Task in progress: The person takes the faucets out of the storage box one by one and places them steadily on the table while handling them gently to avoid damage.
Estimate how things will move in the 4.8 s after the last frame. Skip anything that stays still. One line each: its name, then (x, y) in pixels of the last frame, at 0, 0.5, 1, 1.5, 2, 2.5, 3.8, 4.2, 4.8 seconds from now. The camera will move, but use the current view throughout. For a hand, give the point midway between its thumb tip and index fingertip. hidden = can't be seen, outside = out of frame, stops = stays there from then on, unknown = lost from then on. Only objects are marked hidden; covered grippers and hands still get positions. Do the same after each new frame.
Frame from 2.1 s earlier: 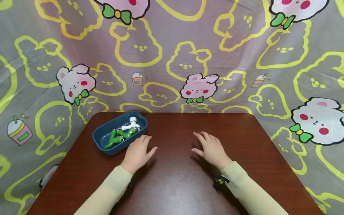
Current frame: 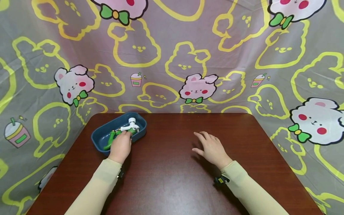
blue plastic storage box: (119, 133) (119, 133) (120, 133) (124, 134) (128, 133) (133, 133) (146, 132) (149, 133) (153, 133)
green plastic faucet: (119, 132) (120, 132) (122, 132) (127, 133) (132, 134) (138, 134) (150, 135) (153, 136) (157, 136)
left hand: (130, 138) (130, 138) (130, 139) (134, 140) (137, 141) (142, 141) (153, 144) (156, 144) (159, 145)
right hand: (193, 141) (194, 141) (193, 141) (193, 140) (192, 139) (190, 139) (185, 139) (182, 140) (178, 139)

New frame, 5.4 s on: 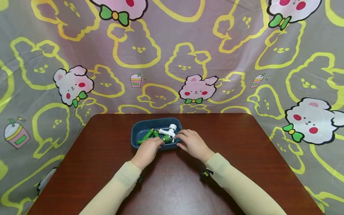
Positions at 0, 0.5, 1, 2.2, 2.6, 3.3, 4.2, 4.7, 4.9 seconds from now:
blue plastic storage box: (157, 134) (159, 134) (160, 135) (161, 136) (163, 135) (168, 136) (172, 136) (174, 137) (176, 137)
green plastic faucet: (162, 137) (163, 138) (164, 139) (165, 140) (167, 141) (171, 141) (175, 141) (177, 142) (178, 142)
right hand: (175, 141) (175, 144) (177, 145) (178, 146) (180, 146) (185, 148) (190, 148) (192, 149) (193, 150)

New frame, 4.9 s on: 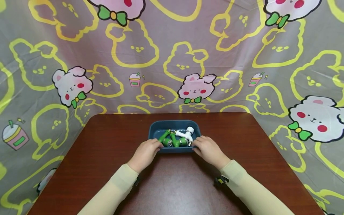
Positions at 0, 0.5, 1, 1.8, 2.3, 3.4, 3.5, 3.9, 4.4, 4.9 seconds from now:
left hand: (161, 149) (163, 150) (164, 151) (164, 152) (162, 151) (152, 138) stops
right hand: (192, 149) (194, 150) (195, 151) (195, 153) (195, 150) (203, 137) stops

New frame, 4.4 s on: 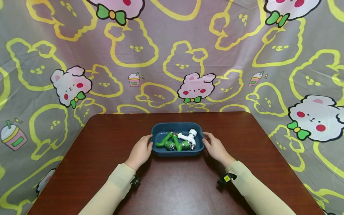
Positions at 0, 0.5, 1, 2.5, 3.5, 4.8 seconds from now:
left hand: (152, 139) (152, 140) (152, 142) (152, 145) (154, 145) (158, 147)
right hand: (203, 136) (203, 138) (204, 139) (205, 141) (204, 140) (193, 143)

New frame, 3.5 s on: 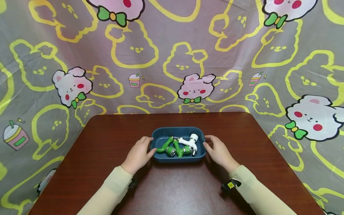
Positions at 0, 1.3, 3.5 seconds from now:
right hand: (204, 140) (193, 143) (187, 151)

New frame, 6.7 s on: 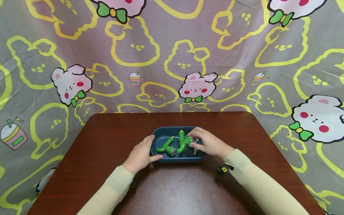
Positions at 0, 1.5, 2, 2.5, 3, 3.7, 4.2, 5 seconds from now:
green plastic faucet: (185, 142) (210, 122) (213, 123) (211, 126) (211, 127) (211, 128) stops
right hand: (189, 142) (215, 124) (217, 125) (214, 129) (213, 130) (213, 131) (213, 133) (212, 135)

